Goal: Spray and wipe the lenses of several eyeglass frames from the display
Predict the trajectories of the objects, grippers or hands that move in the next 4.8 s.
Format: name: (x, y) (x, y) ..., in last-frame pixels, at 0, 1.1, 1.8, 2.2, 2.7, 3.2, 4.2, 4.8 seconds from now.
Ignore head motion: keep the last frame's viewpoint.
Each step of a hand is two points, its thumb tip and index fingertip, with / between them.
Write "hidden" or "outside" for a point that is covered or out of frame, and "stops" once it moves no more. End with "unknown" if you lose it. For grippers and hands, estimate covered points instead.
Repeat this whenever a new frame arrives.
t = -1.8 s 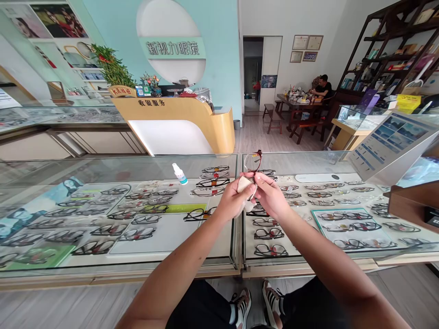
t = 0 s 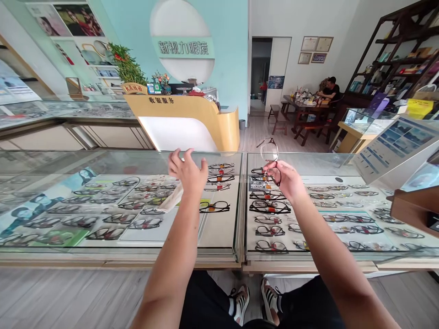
brown-rimmed eyeglasses: (270, 161) (251, 173) (258, 100) (259, 108) (267, 106) (266, 107) (273, 104) (271, 106)
left hand: (204, 162)/(195, 153) (247, 174)/(230, 158) (252, 114)/(201, 71) (252, 121)/(215, 86) (256, 123)/(225, 84) (253, 123)/(223, 86) (258, 122)/(228, 87) (259, 123)/(227, 86)
right hand: (275, 163)/(269, 169) (286, 156)/(283, 172) (280, 133)/(313, 69) (277, 128)/(297, 89) (283, 125)/(304, 87) (281, 129)/(304, 88) (290, 128)/(318, 84) (286, 128)/(310, 84)

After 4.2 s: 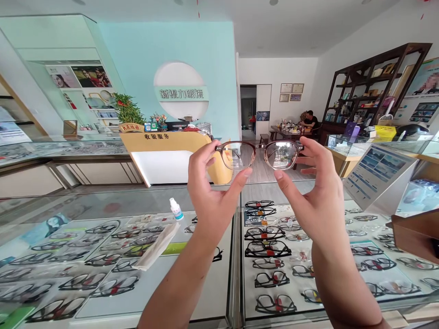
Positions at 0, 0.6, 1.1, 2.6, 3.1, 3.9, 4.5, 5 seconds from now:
brown-rimmed eyeglasses: (260, 154) (258, 154) (257, 155) (259, 157) (253, 152) (244, 149) stops
left hand: (248, 169)/(219, 142) (249, 169)/(218, 141) (251, 169)/(216, 140) (253, 173)/(219, 140) (247, 170)/(210, 135) (238, 166)/(206, 137) (244, 169)/(208, 137) (239, 165)/(209, 139)
right hand: (278, 173)/(297, 137) (274, 173)/(290, 135) (270, 173)/(285, 139) (269, 172)/(280, 147) (273, 173)/(286, 136) (272, 180)/(286, 132) stops

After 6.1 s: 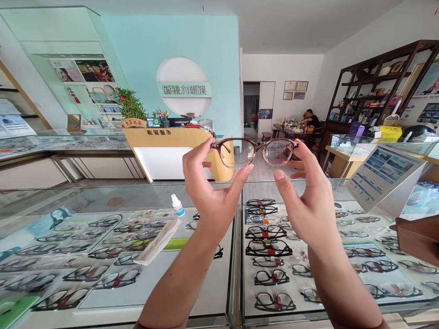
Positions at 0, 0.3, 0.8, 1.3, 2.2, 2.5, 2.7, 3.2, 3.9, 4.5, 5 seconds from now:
brown-rimmed eyeglasses: (257, 152) (258, 152) (251, 149) (255, 151) (259, 153) (259, 154) (260, 154) (263, 154) (265, 156) (264, 161) (264, 168)
left hand: (252, 168)/(213, 140) (253, 170)/(213, 140) (246, 170)/(215, 135) (249, 167)/(213, 139) (253, 168)/(220, 138) (254, 169)/(221, 136) (254, 170)/(222, 137) (255, 168)/(228, 139) (257, 170)/(230, 139) (259, 171)/(242, 137) (262, 179)/(249, 143)
right hand: (275, 174)/(289, 138) (277, 172)/(288, 140) (307, 164)/(300, 145) (305, 151)/(295, 150) (303, 149)/(296, 153) (305, 152)/(297, 155) (307, 152)/(297, 155) (306, 151)/(296, 153) (307, 155)/(297, 146) (287, 161)/(280, 159) (275, 167)/(270, 172)

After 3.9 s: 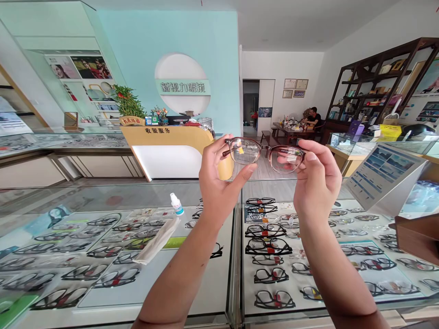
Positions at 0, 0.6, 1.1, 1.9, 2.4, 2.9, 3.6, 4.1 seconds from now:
brown-rimmed eyeglasses: (265, 154) (265, 159) (264, 167) (265, 157) (254, 162) (202, 229) (199, 242) (199, 241)
left hand: (257, 169)/(229, 137) (259, 170)/(242, 135) (262, 178)/(249, 141) (252, 165)/(243, 154) (262, 169)/(255, 172) (220, 211)/(216, 213) (204, 239)/(205, 240) (207, 237)/(206, 236)
right hand: (308, 153)/(298, 145) (287, 159)/(281, 157) (275, 166)/(270, 171) (272, 163)/(267, 165) (261, 179)/(249, 171) (262, 191)/(257, 195) (249, 206)/(268, 217) (249, 204)/(272, 217)

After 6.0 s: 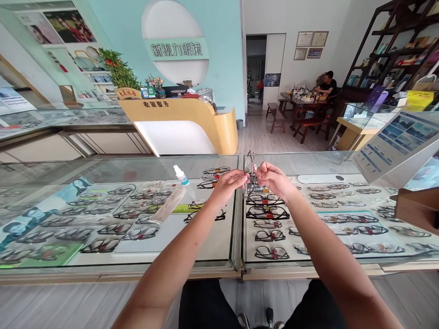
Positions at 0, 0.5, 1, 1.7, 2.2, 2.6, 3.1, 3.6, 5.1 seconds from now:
thin-rimmed eyeglasses with red tag: (250, 173) (248, 175) (248, 175) (242, 173) (238, 172) (239, 173) (242, 173) (236, 178) (220, 155)
left hand: (248, 177)/(247, 177) (251, 177)/(251, 178) (252, 178)/(252, 179) (248, 175)/(249, 176) (245, 172)/(247, 174) (243, 173)/(245, 175) (244, 173)/(245, 177) (248, 176)/(249, 181) (229, 161)/(231, 163)
right hand: (261, 178)/(266, 173) (256, 176)/(265, 174) (259, 177)/(264, 179) (257, 172)/(256, 177) (251, 177)/(253, 178) (248, 179)/(253, 176) (252, 172)/(255, 165) (275, 157)/(263, 160) (262, 169)/(260, 167)

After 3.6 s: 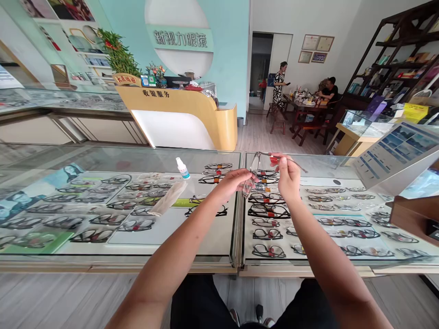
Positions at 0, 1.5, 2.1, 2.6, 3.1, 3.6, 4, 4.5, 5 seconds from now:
thin-rimmed eyeglasses with red tag: (255, 173) (232, 150) (248, 162) (251, 167) (256, 168) (261, 167) (260, 167) (260, 165) (259, 163)
small white spray bottle: (182, 168) (182, 168) (182, 168) (182, 168) (182, 168) (182, 168) (182, 168) (196, 157) (227, 169)
left hand: (254, 173)/(253, 179) (236, 157)/(235, 160) (250, 169)/(248, 168) (253, 175)/(249, 174) (236, 164)/(234, 164) (171, 150)/(170, 152) (193, 166)/(180, 157) (204, 157)/(199, 152) (225, 158)/(228, 173)
right hand: (282, 157)/(269, 159) (266, 168)/(264, 166) (260, 171)/(253, 169) (248, 181)/(245, 173) (250, 177)/(248, 170) (253, 175)/(251, 170) (253, 176)/(252, 171) (254, 174)/(251, 169) (254, 171)/(250, 170)

